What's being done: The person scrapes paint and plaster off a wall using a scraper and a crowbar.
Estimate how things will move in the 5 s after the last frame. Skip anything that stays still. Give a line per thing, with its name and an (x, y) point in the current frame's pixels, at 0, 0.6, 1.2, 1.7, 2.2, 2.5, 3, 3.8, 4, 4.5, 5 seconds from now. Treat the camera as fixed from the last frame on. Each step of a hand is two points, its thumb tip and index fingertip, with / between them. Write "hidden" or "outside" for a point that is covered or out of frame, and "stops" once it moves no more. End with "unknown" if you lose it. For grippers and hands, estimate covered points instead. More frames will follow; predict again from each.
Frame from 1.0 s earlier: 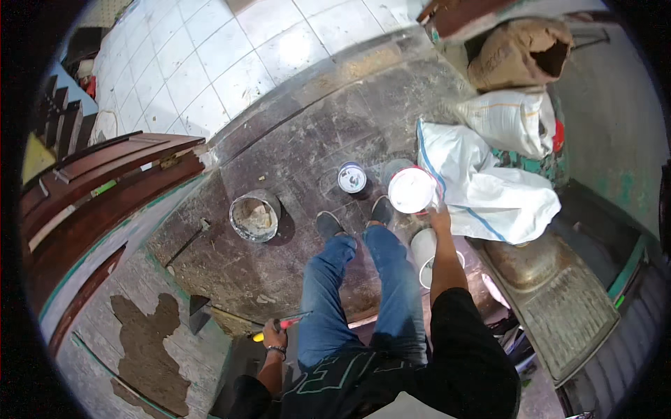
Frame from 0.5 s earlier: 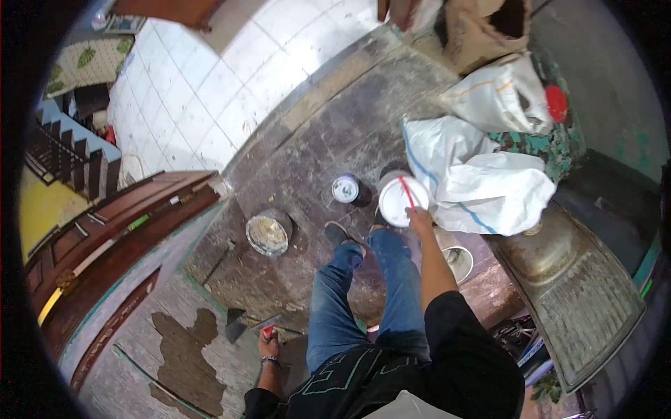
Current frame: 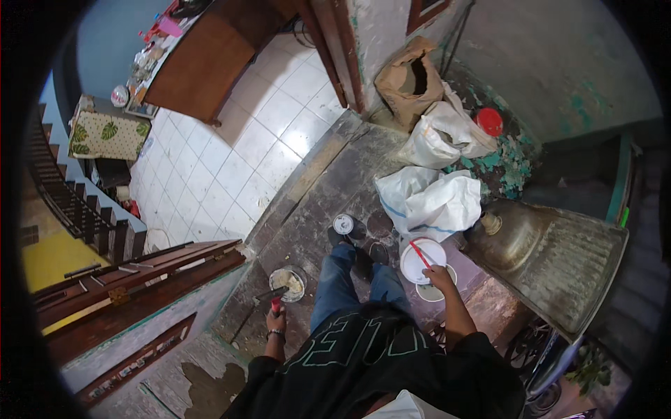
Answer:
white lidded bucket with red handle: (423, 261) (423, 301) (338, 289) (335, 333) outside outside outside (216, 404) (229, 382) (272, 347) (285, 345)
scraper with red, black and yellow handle: (276, 308) (261, 226) (243, 157) (275, 131) (392, 179) (384, 345) (311, 392) (254, 377) (262, 364) (269, 354) (251, 339)
left hand: (282, 306)/(279, 305) (269, 225)/(264, 223) (248, 160)/(243, 160) (277, 143)/(271, 138) (381, 175)/(382, 164) (370, 349)/(374, 341) (303, 387)/(308, 387) (254, 377)/(254, 374) (266, 369)/(264, 364) (270, 357)/(269, 355) (252, 342)/(251, 339)
right hand: (422, 269)/(425, 274) (423, 308)/(425, 312) (354, 304)/(352, 307) (335, 310)/(334, 313) (312, 348)/(310, 341) (294, 365)/(293, 358) (282, 394)/(285, 389) (240, 358)/(242, 353) (256, 354)/(253, 344) (289, 337)/(288, 332) (305, 327)/(302, 326)

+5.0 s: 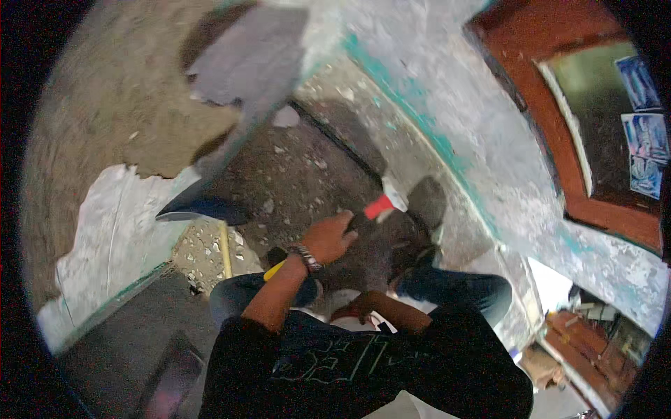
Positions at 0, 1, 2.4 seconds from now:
white lidded bucket with red handle: (344, 306) (370, 348) hidden
scraper with red, black and yellow handle: (353, 223) (254, 200) (428, 165)
black metal crowbar: (353, 154) (348, 152) (500, 199)
left hand: (350, 234)/(343, 212) (230, 182)/(263, 166) (459, 145)/(446, 112)
right hand: (357, 302)/(349, 287) (396, 204)/(403, 192) (503, 306)/(508, 311)

